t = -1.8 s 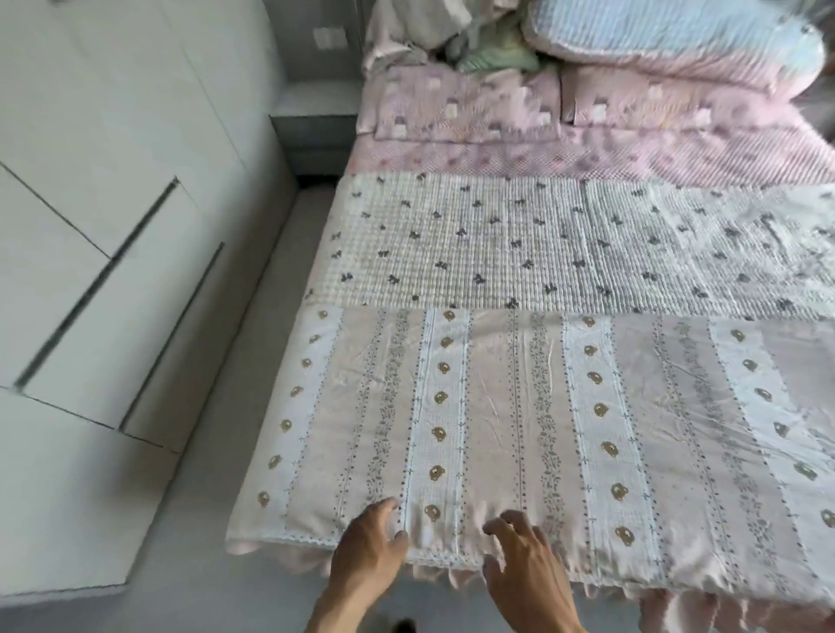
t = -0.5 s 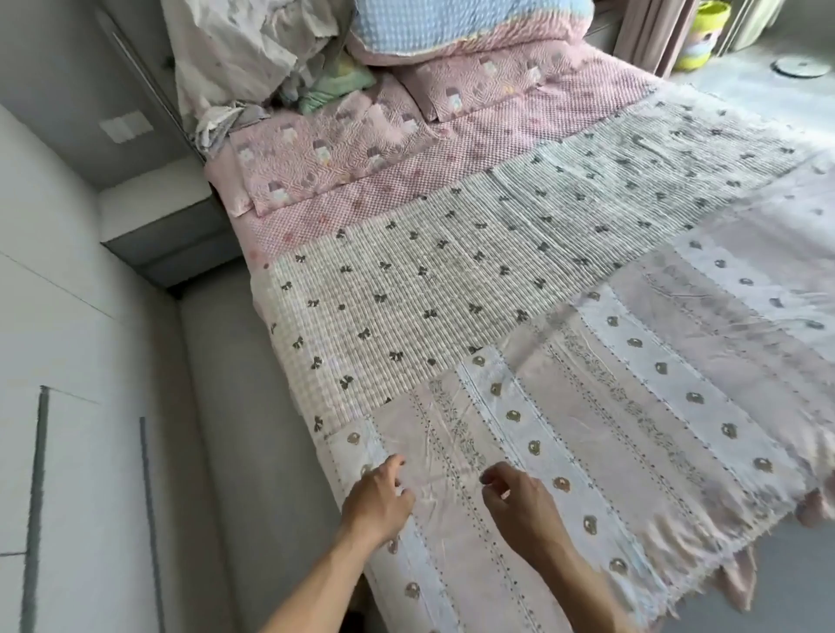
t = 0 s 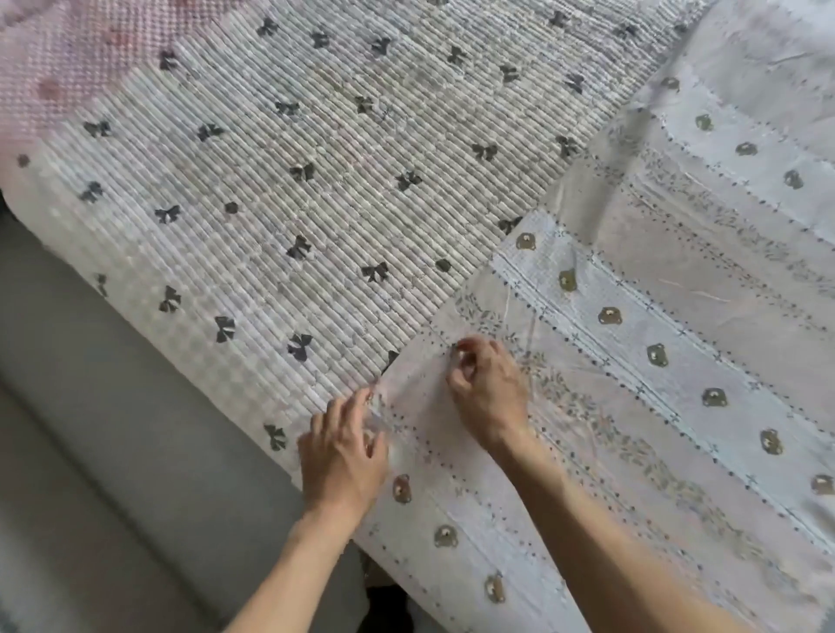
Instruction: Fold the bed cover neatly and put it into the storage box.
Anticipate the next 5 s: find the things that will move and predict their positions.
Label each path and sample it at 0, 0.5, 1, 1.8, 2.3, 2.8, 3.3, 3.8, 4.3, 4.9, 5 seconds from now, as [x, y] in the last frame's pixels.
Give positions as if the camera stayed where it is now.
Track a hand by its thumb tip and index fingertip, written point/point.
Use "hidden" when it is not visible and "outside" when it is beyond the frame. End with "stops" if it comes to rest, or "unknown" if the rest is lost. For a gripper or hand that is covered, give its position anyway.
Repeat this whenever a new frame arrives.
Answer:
pink and white striped bed cover with bear print: [639, 365] [647, 380] [776, 454] [745, 467] [791, 461] outside [775, 132] stops
left hand: [384, 426]/[370, 389] [427, 526]/[418, 539] outside outside outside outside unknown
right hand: [452, 360]/[451, 346] [539, 306]/[529, 321] [804, 502]/[792, 526] [776, 531]/[781, 544] outside outside unknown

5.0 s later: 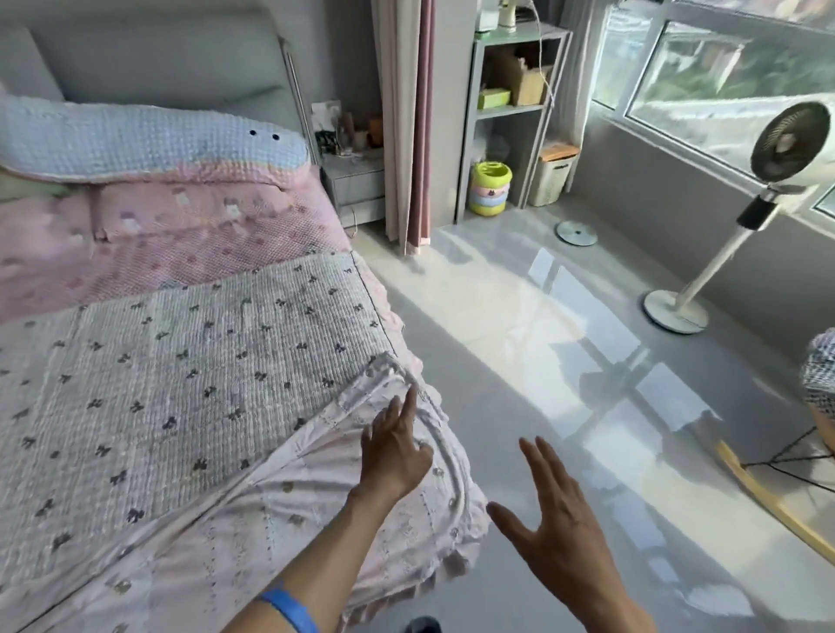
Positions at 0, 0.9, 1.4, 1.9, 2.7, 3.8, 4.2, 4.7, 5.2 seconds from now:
pink and white striped bed cover with bear print: [267, 529] [267, 529] [267, 529] [289, 567] [249, 597] [294, 564] [131, 610] stops
left hand: [427, 443]/[409, 384] [408, 409]/[368, 392] [376, 436]/[361, 433] [358, 431]/[367, 438] [415, 550]/[432, 535] [478, 490]/[483, 496] [464, 519]/[434, 530] outside outside
right hand: [493, 500]/[530, 430] [458, 371]/[430, 350] [368, 375]/[357, 384] [371, 409]/[366, 407] [405, 458]/[389, 450] [432, 432]/[433, 430] [461, 473]/[423, 483] outside outside

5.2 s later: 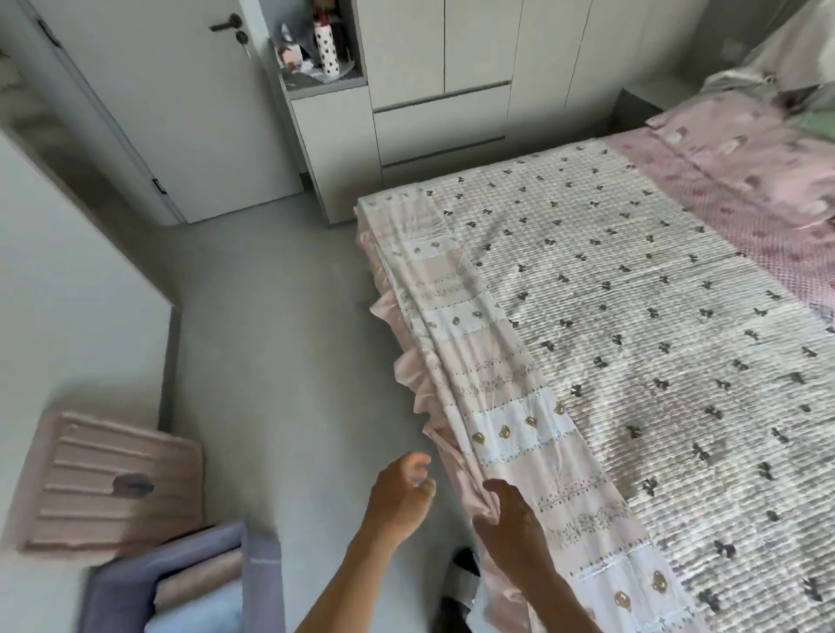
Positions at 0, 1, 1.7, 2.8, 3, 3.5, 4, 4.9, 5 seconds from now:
pink and white striped bed cover with bear print: [502, 398] [482, 353] [473, 350] [532, 480] [535, 481] [553, 509] [580, 580] [619, 600] [618, 594]
left hand: [431, 481]/[433, 460] [441, 326]/[438, 331] [424, 323]/[429, 311] outside/[594, 568] outside/[600, 571] outside/[626, 628] outside outside outside
right hand: [477, 512]/[480, 477] [462, 396]/[469, 388] [453, 374]/[461, 362] outside outside outside outside outside outside

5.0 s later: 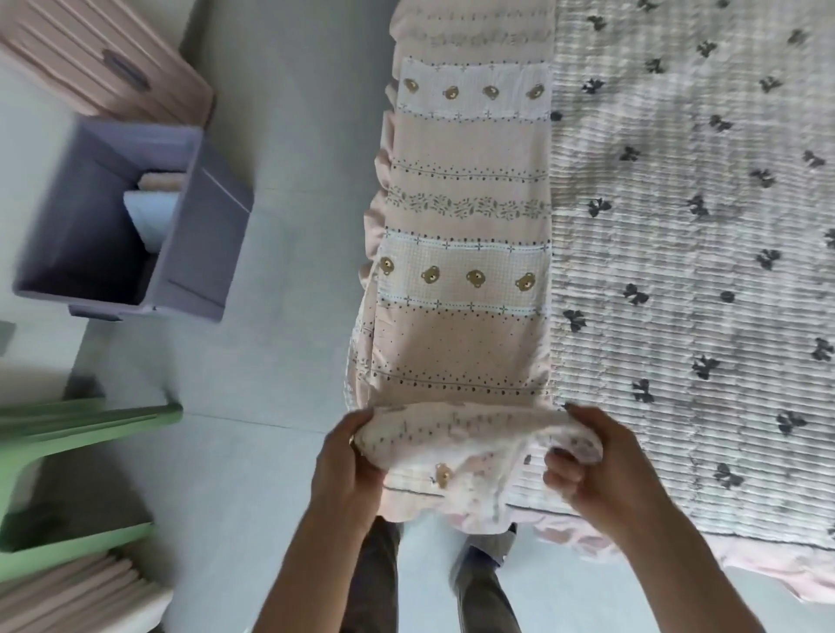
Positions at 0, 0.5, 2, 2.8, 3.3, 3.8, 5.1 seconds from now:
pink and white striped bed cover with bear print: [463, 261] [461, 224] [467, 225] [470, 219] [471, 217] [468, 212] [461, 99]
left hand: [383, 416]/[390, 408] [429, 415]/[419, 372] [402, 317]/[401, 324] [426, 288]/[421, 299] [447, 295]/[437, 265] [420, 248]/[417, 223] [412, 121]/[418, 112]
right hand: [560, 413]/[559, 432] [504, 346]/[505, 358] [547, 303]/[545, 311] [538, 271]/[546, 294] [535, 282]/[533, 283] [541, 261]/[561, 244] [533, 135]/[535, 143]

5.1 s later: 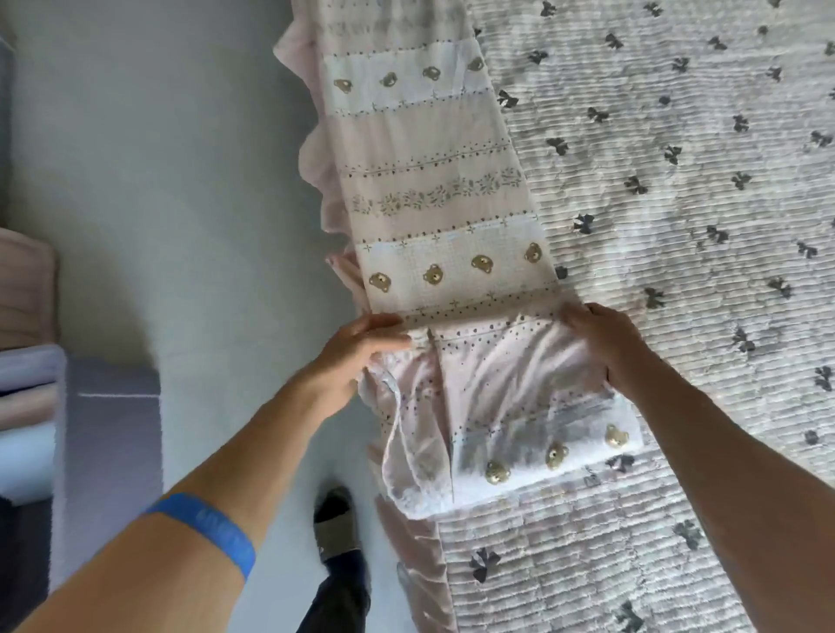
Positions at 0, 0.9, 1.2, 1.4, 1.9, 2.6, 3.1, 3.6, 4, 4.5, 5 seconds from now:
pink and white striped bed cover with bear print: [457, 294] [456, 282] [454, 286] [457, 285] [459, 287] [457, 281] [455, 214] [416, 143] [422, 153] [423, 165] [423, 153]
left hand: [413, 353]/[410, 328] [404, 304]/[380, 313] [362, 311]/[366, 307] [361, 313]/[359, 322] [402, 461]/[401, 482] [400, 406]/[399, 365] [426, 264]/[441, 289] [316, 171]/[371, 200] [345, 233]/[347, 236] [353, 232]/[365, 244] [394, 185]/[403, 161]
right hand: [556, 316]/[557, 320] [555, 291]/[560, 313] [558, 291]/[563, 318] [556, 287]/[559, 315] [594, 367]/[592, 383] [580, 382]/[573, 397] [598, 210]/[591, 207] [501, 163]/[518, 185] [518, 172]/[518, 197] [523, 184]/[514, 207] [519, 209]/[522, 210]

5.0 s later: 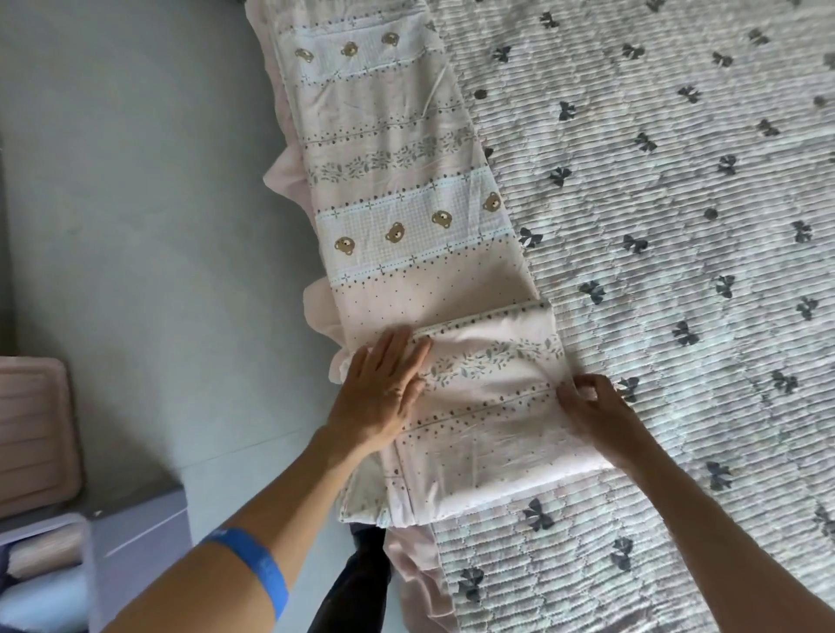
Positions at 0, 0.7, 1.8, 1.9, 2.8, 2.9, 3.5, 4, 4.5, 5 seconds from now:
pink and white striped bed cover with bear print: [444, 326] [433, 326] [390, 176] [394, 189] [398, 152] [389, 138] [336, 30] [339, 20] [351, 43] outside
left hand: [416, 380]/[422, 339] [422, 426]/[436, 373] [331, 179]/[337, 174] [334, 194]/[341, 170] [358, 190]/[377, 179] [352, 178]/[370, 173] [254, 32]/[293, 74] [296, 56]/[271, 22] [323, 70]/[324, 50] outside
right hand: [562, 391]/[563, 383] [521, 370]/[553, 349] [479, 194]/[486, 203] [485, 201]/[489, 213] [493, 151]/[490, 160] [496, 115]/[489, 121] [424, 47]/[431, 55] [426, 70]/[439, 55] [422, 115]/[417, 97] outside

